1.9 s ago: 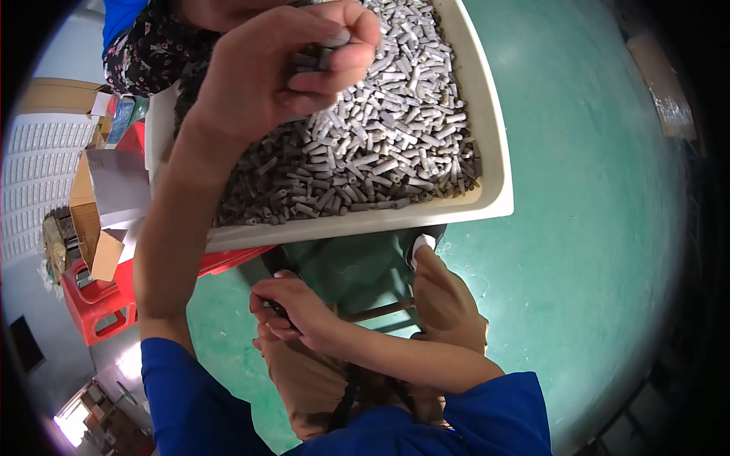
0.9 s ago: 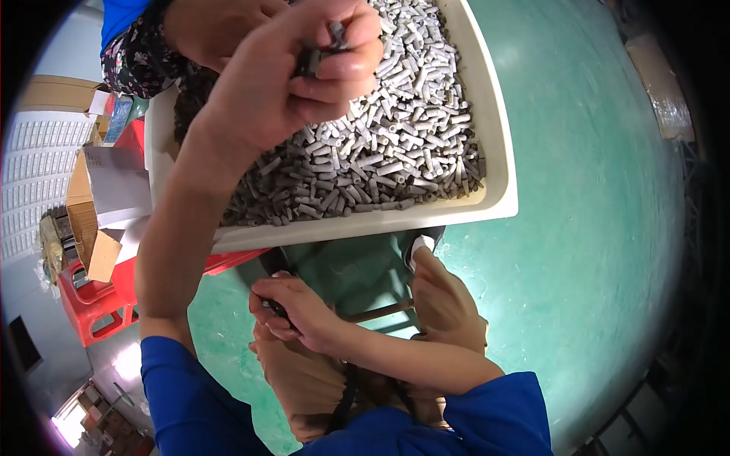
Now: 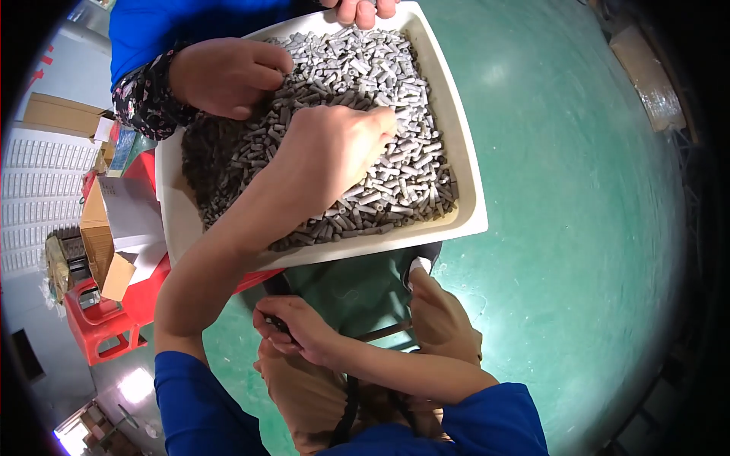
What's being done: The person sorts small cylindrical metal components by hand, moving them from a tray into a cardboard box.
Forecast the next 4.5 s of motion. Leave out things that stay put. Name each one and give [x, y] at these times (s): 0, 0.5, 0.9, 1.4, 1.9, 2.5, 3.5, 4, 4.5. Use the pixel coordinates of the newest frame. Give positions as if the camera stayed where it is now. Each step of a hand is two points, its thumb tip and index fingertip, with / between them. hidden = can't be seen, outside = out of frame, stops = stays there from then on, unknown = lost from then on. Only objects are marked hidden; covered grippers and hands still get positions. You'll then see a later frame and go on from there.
handful of small grey metal cylinders: hidden hidden hidden [260, 277] [230, 317] hidden hidden hidden hidden
handful of small grey metal cylinders: [278, 325] [282, 320] [294, 295] [290, 294] [286, 292] hidden [306, 277] [303, 276] [245, 204]
left hand: [382, 139]/[381, 132] [381, 144]/[382, 137] [356, 101]/[367, 103] [238, 239]/[257, 265] [189, 297]/[241, 296] [212, 328]/[229, 290] [309, 296]/[299, 283] [314, 285]/[304, 286] [248, 239]/[230, 234]
right hand: [262, 302]/[263, 324] [262, 302]/[268, 326] [281, 278]/[278, 294] [297, 279]/[285, 279] [291, 250]/[255, 243] [286, 288]/[255, 278] [357, 254]/[322, 196] [338, 253]/[312, 202] [284, 182]/[256, 132]

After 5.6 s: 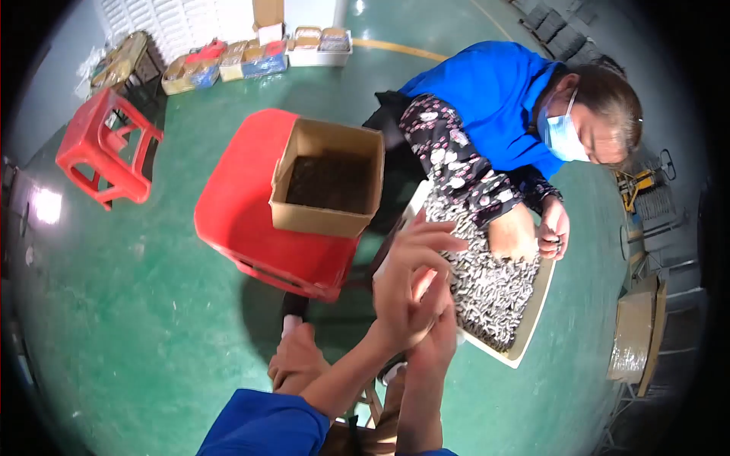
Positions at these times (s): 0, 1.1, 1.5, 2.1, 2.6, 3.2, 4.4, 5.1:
handful of small grey metal cylinders: hidden hidden hidden hidden hidden hidden [435, 386] [433, 369]
left hand: [443, 266]/[440, 262] [408, 255]/[422, 245] [454, 234]/[460, 230] [457, 247]/[461, 241] [462, 253]/[466, 248] [461, 384]/[457, 397] [451, 368]/[446, 382] [449, 352]/[445, 367]
right hand: [447, 280]/[443, 265] [325, 383]/[341, 379] [318, 359]/[325, 357] [311, 358]/[320, 356] [310, 357]/[317, 354] [392, 392]/[390, 381] [509, 299]/[509, 288] [461, 287]/[465, 280]

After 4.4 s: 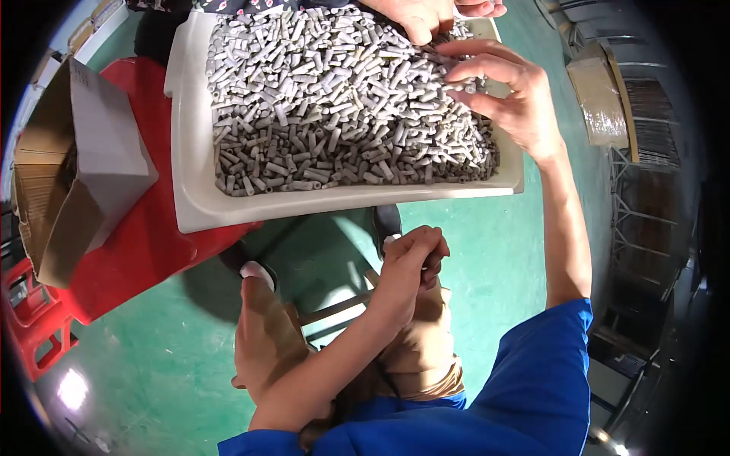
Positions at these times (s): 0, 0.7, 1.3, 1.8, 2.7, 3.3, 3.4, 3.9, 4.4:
handful of small grey metal cylinders: [428, 269] [409, 253] [402, 250] [397, 247] stops
left hand: [435, 232]/[439, 256] [418, 215]/[425, 240] [407, 208]/[415, 233] [402, 207]/[408, 231] [396, 204]/[405, 228] [400, 204]/[407, 228] [400, 204]/[406, 228] [398, 197]/[409, 226] [399, 197]/[407, 227]
right hand: [463, 94]/[454, 77] [369, 113]/[368, 99] [410, 126]/[411, 116] [388, 125]/[383, 114] [391, 126]/[392, 115] [385, 136]/[377, 123] [384, 138]/[379, 123] [372, 140]/[363, 125] [363, 117]/[361, 104]

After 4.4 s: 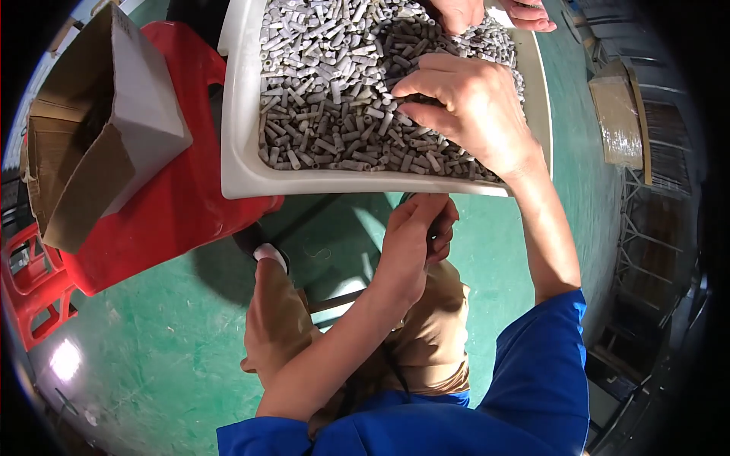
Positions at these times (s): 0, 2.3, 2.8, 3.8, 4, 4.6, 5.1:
right hand: [415, 108]/[416, 95] [383, 83]/[376, 68] [372, 84]/[376, 79] [347, 76]/[340, 54] [343, 75]/[339, 58] [436, 3]/[398, 29] [343, 74]/[343, 59]

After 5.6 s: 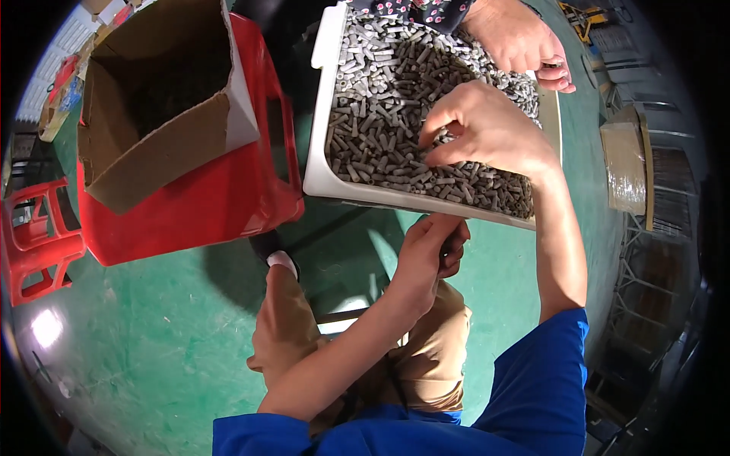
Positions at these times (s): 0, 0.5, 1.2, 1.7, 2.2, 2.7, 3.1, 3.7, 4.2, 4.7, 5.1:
small bunch of grey metal cylinders: hidden hidden [479, 89] [492, 104] [504, 118] hidden hidden hidden hidden hidden [489, 98]
right hand: [435, 145]/[429, 134] [392, 101]/[398, 97] [485, 64]/[474, 94] [473, 145]/[469, 135] [505, 81]/[487, 99] [423, 98]/[422, 82] [439, 104]/[434, 102] [460, 90]/[455, 98] [417, 95]/[423, 89] [389, 92]/[389, 79] [472, 54]/[478, 106]

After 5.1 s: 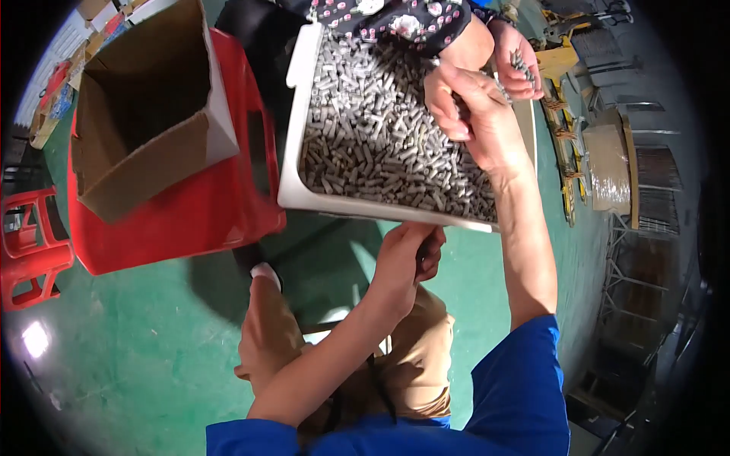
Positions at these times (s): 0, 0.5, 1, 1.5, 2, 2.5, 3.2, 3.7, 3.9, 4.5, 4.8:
handful of small grey metal cylinders: [423, 252] [413, 260] [407, 276] [370, 284] [344, 289] [333, 230] [337, 241] [381, 272] [374, 276] [386, 272] [382, 266]
small bunch of grey metal cylinders: [462, 107] [455, 112] [454, 292] hidden hidden hidden hidden hidden hidden hidden hidden
left hand: [428, 214]/[436, 241] [420, 223]/[425, 245] [403, 241]/[407, 275] [482, 299]/[487, 305] [455, 145]/[461, 133] [387, 126]/[390, 124] [420, 173]/[439, 168] [387, 120]/[403, 110] [427, 133]/[439, 123] [479, 161]/[483, 157] [472, 176]/[473, 165]
right hand: [445, 65]/[451, 116] [405, 119]/[403, 113] [472, 259]/[465, 282] [385, 259]/[377, 278] [331, 257]/[344, 284] [324, 201]/[332, 224] [330, 209]/[338, 233] [370, 237]/[380, 267] [364, 242]/[375, 272] [375, 236]/[383, 270] [367, 231]/[382, 262]

